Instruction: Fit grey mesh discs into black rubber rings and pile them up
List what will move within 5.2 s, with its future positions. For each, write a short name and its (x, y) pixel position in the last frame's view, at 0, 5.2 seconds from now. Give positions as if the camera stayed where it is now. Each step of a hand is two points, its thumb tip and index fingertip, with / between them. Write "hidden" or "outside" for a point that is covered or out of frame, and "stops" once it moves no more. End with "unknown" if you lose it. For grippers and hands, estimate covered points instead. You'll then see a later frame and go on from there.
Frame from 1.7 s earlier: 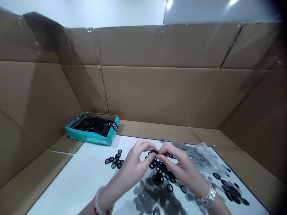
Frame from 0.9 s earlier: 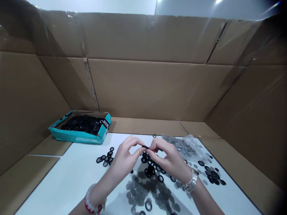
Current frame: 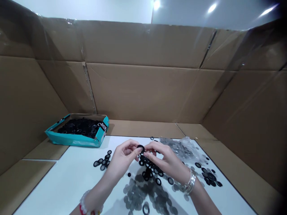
right hand: (145, 152)/(144, 156) (106, 150)/(107, 160)

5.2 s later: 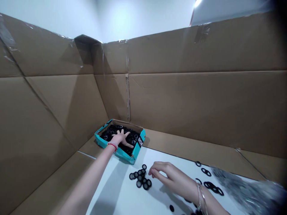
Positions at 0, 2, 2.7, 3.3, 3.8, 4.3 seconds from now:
handful of black rubber rings: hidden (132, 128) (188, 160) (190, 178) (195, 181) hidden

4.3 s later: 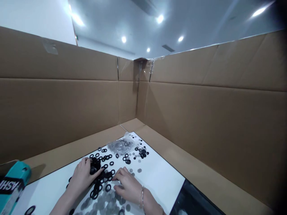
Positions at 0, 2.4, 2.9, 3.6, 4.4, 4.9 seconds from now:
black rubber ring: outside outside outside (98, 203) (78, 179) (62, 180)
right hand: (115, 188)/(111, 182) (106, 185)/(99, 173) outside (96, 200)/(98, 200) (78, 172)/(89, 164) (63, 173)/(74, 168)

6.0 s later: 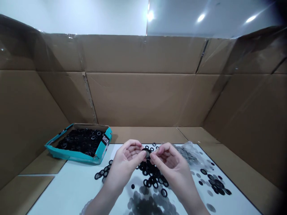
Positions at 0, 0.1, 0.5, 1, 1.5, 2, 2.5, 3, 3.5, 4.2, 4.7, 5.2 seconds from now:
black rubber ring: (147, 153) (147, 153) (149, 156) (149, 154) (150, 157) (149, 152) (150, 154) (151, 156) (150, 159) (150, 157) (150, 154) (150, 157)
left hand: (147, 150)/(142, 148) (147, 150)/(143, 148) (151, 153)/(147, 145) (151, 151)/(145, 149) (154, 156)/(146, 149) (150, 150)/(147, 144) (152, 154)/(147, 146) (152, 157)/(150, 149) (153, 159)/(149, 150) (154, 160)/(148, 151) (151, 153)/(147, 150) (153, 156)/(149, 145)
right hand: (152, 152)/(158, 157) (152, 153)/(157, 156) (153, 155)/(156, 152) (152, 154)/(161, 153) (153, 157)/(156, 148) (151, 154)/(154, 148) (153, 152)/(158, 151) (154, 154)/(159, 152) (151, 164)/(157, 156) (152, 162)/(156, 154) (152, 154)/(160, 153) (151, 157)/(156, 149)

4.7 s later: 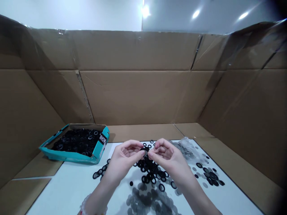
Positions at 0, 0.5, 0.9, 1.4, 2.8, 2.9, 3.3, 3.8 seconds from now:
right hand: (148, 151)/(155, 150) (147, 154)/(152, 146) (147, 155)/(150, 147) (146, 154)/(151, 150) (148, 153)/(152, 147) (148, 153)/(153, 149) (148, 155)/(152, 146) (147, 153)/(151, 145)

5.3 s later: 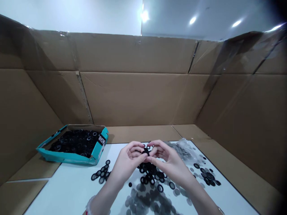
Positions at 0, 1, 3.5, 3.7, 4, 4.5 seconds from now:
black rubber ring: (145, 153) (149, 159) hidden hidden hidden hidden
black rubber ring: hidden hidden hidden (133, 162) (141, 149) (138, 146)
grey mesh disc: hidden hidden hidden (138, 171) (142, 153) (138, 147)
left hand: (149, 154)/(144, 148) (152, 163)/(149, 157) unknown
right hand: (146, 156)/(147, 148) (149, 166)/(141, 153) (140, 194)/(140, 187) (136, 173)/(141, 163) (144, 150)/(147, 146) (141, 146)/(142, 141)

